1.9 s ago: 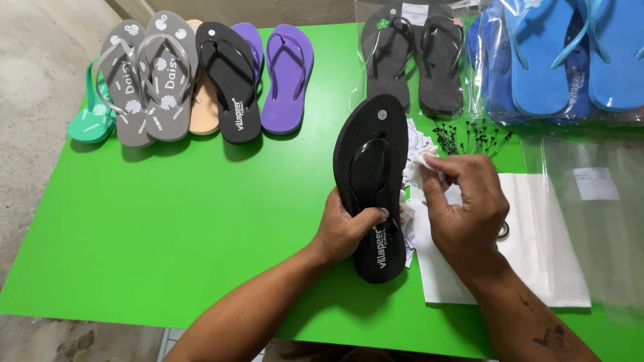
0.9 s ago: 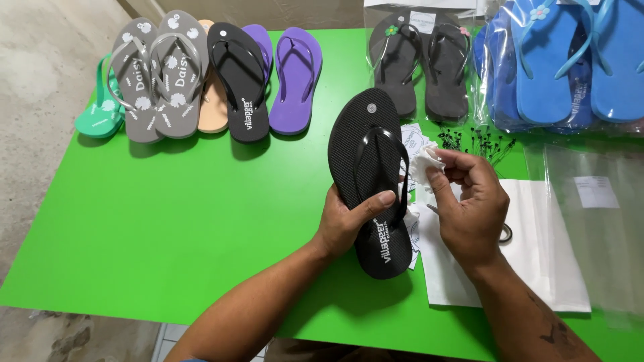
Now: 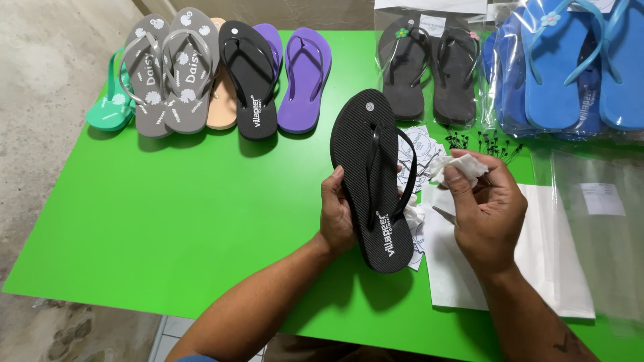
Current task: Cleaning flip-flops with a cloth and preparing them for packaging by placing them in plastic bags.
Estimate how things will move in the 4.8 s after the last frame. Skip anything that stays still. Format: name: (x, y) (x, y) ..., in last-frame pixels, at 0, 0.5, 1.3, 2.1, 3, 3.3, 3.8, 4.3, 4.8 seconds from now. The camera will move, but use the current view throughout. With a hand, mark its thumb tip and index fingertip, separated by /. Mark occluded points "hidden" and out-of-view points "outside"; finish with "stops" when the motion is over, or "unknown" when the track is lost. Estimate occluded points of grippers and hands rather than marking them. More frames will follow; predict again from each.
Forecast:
black Villapeer flip-flop: (371, 179) (396, 179) (404, 182) (394, 183) (393, 183) (392, 183) (388, 181) (413, 197) (418, 206)
small white wiping cloth: (458, 169) (424, 180) (403, 195) (433, 182) (433, 183) (427, 190) (483, 160) (484, 162) (486, 157)
left hand: (343, 168)/(388, 163) (378, 183)/(405, 164) (383, 188)/(422, 184) (370, 179)/(399, 166) (370, 183)/(398, 170) (366, 180)/(395, 169) (374, 174)/(412, 188) (420, 234)/(412, 208) (427, 245)/(426, 211)
right hand: (451, 169)/(458, 157) (424, 183)/(435, 176) (400, 198)/(410, 192) (429, 183)/(438, 182) (428, 180)/(432, 178) (424, 185)/(429, 184) (477, 160)/(493, 155) (481, 164)/(499, 159) (488, 157)/(504, 157)

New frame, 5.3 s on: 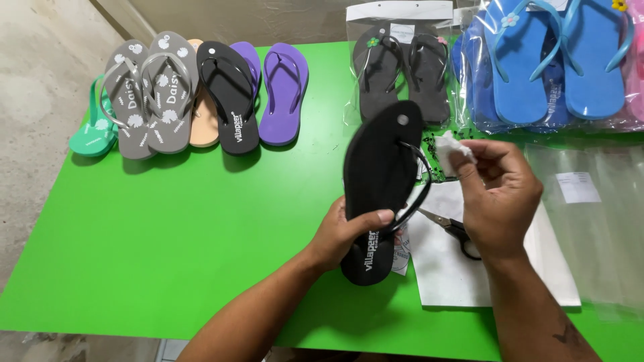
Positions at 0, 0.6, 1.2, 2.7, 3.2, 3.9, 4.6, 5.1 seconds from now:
black Villapeer flip-flop: (378, 189) (371, 184) (367, 181) (356, 177) (352, 172) (319, 163) (310, 159) (305, 160)
small white wiping cloth: (453, 152) (416, 170) (413, 174) (400, 196) (390, 194) (370, 218) (388, 201) (358, 222)
left hand: (389, 216)/(393, 214) (374, 203)/(383, 207) (375, 199)/(385, 195) (335, 184)/(381, 175) (333, 186)/(373, 176) (312, 187)/(347, 165) (309, 186)/(341, 162) (304, 184)/(338, 160)
right hand: (454, 151)/(465, 146) (415, 175)/(428, 149) (406, 182)/(416, 176) (387, 196)/(392, 181) (386, 196)/(384, 175) (366, 221)/(357, 202) (382, 199)/(377, 186) (357, 224)/(346, 208)

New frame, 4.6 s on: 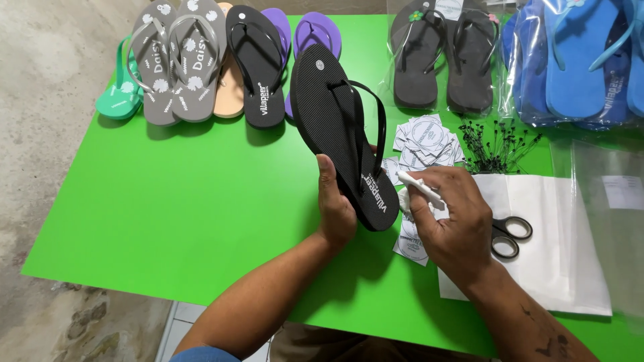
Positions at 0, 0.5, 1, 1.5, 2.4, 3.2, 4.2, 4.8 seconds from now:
black Villapeer flip-flop: (340, 138) (335, 139) (334, 136) (319, 135) (334, 141) (331, 139) (365, 142) (391, 153)
small white wiping cloth: (421, 189) (386, 208) (412, 188) (383, 213) (401, 215) (393, 229) (418, 203) (445, 202)
left hand: (337, 166)/(372, 144) (332, 164)/(369, 141) (326, 161)/(365, 139) (320, 157)/(360, 134) (319, 170)/(361, 147) (317, 165)/(337, 136) (362, 149)/(380, 146) (390, 169)/(397, 169)
right hand: (414, 187)/(411, 173) (385, 210)/(376, 192) (407, 190)/(404, 173) (381, 215)/(368, 197) (381, 208)/(383, 201) (371, 223)/(370, 215) (397, 194)/(401, 192) (419, 189)/(421, 185)

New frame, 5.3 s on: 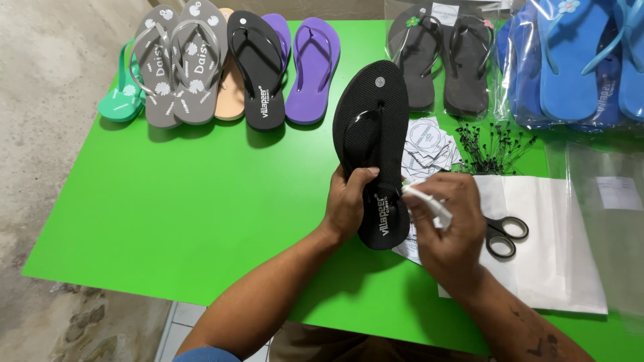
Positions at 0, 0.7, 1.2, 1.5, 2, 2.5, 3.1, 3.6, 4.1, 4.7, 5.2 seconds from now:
black Villapeer flip-flop: (375, 154) (392, 163) (397, 166) (401, 169) (398, 169) (384, 165) (406, 179) (413, 198) (409, 193) (373, 158) (328, 138)
small white wiping cloth: (430, 203) (419, 199) (435, 189) (426, 199) (428, 202) (442, 191) (487, 168) (525, 154) (484, 153) (416, 187) (402, 202)
left hand: (377, 164)/(375, 169) (386, 191)/(383, 188) (393, 196)/(392, 186) (394, 197)/(394, 186) (393, 196)/(391, 188) (384, 182)/(402, 186) (408, 190)/(411, 194) (416, 205)/(418, 196) (415, 199)/(416, 186) (385, 154)/(375, 154) (340, 122)/(328, 131)
right hand: (410, 194)/(415, 192) (396, 192)/(397, 186) (425, 182)/(433, 182) (405, 191)/(415, 190) (406, 196)/(413, 192) (424, 187)/(436, 182) (467, 153)/(483, 160) (503, 136)/(515, 138) (478, 150)/(482, 128) (409, 186)/(408, 178) (400, 206)/(393, 195)

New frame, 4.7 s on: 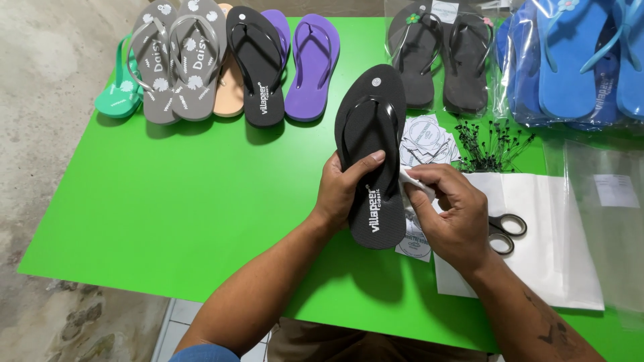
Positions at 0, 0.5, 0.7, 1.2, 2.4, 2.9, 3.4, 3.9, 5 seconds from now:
black Villapeer flip-flop: (372, 156) (326, 137) (320, 132) (375, 166) (397, 182) (345, 147) (300, 138) (315, 141) (351, 173)
small white wiping cloth: (416, 184) (402, 199) (414, 189) (471, 165) (464, 153) (405, 197) (403, 205) (390, 214) (420, 199)
left hand: (385, 151)/(375, 151) (340, 119)/(327, 128) (327, 115)/(316, 125) (377, 168)/(385, 152) (407, 182)/(399, 166) (352, 133)/(344, 133) (286, 111)/(313, 110) (288, 125)/(340, 121) (330, 119)/(329, 146)
right hand: (409, 183)/(408, 175) (400, 203)/(393, 193) (410, 189)/(405, 180) (470, 166)/(470, 159) (458, 159)/(466, 149) (399, 196)/(398, 186) (403, 207)/(401, 204) (384, 218)/(382, 211) (413, 195)/(409, 190)

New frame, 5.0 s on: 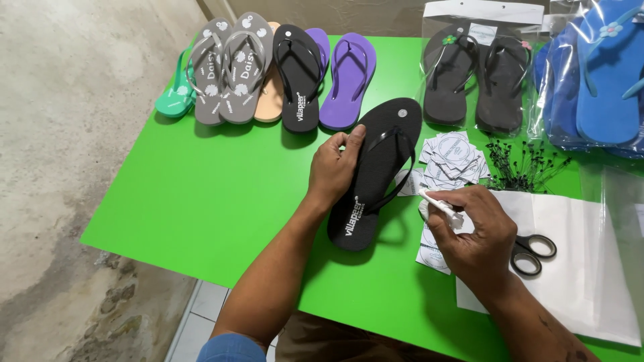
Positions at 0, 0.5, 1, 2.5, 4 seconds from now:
black Villapeer flip-flop: (375, 171) (331, 198) (325, 185) stops
black Villapeer flip-flop: (298, 78) (298, 78) (300, 79) (369, 91) (403, 183)
small white wiping cloth: (442, 207) (445, 208) (448, 208) (469, 186) (475, 184)
left hand: (360, 129)/(357, 154) (302, 148)/(300, 174) (297, 110)/(270, 119) (380, 172)/(367, 155) (415, 162)/(429, 167)
right hand: (434, 203)/(431, 198) (438, 203)/(434, 196) (440, 203)/(436, 195) (467, 186)/(463, 174) (464, 184)/(467, 174)

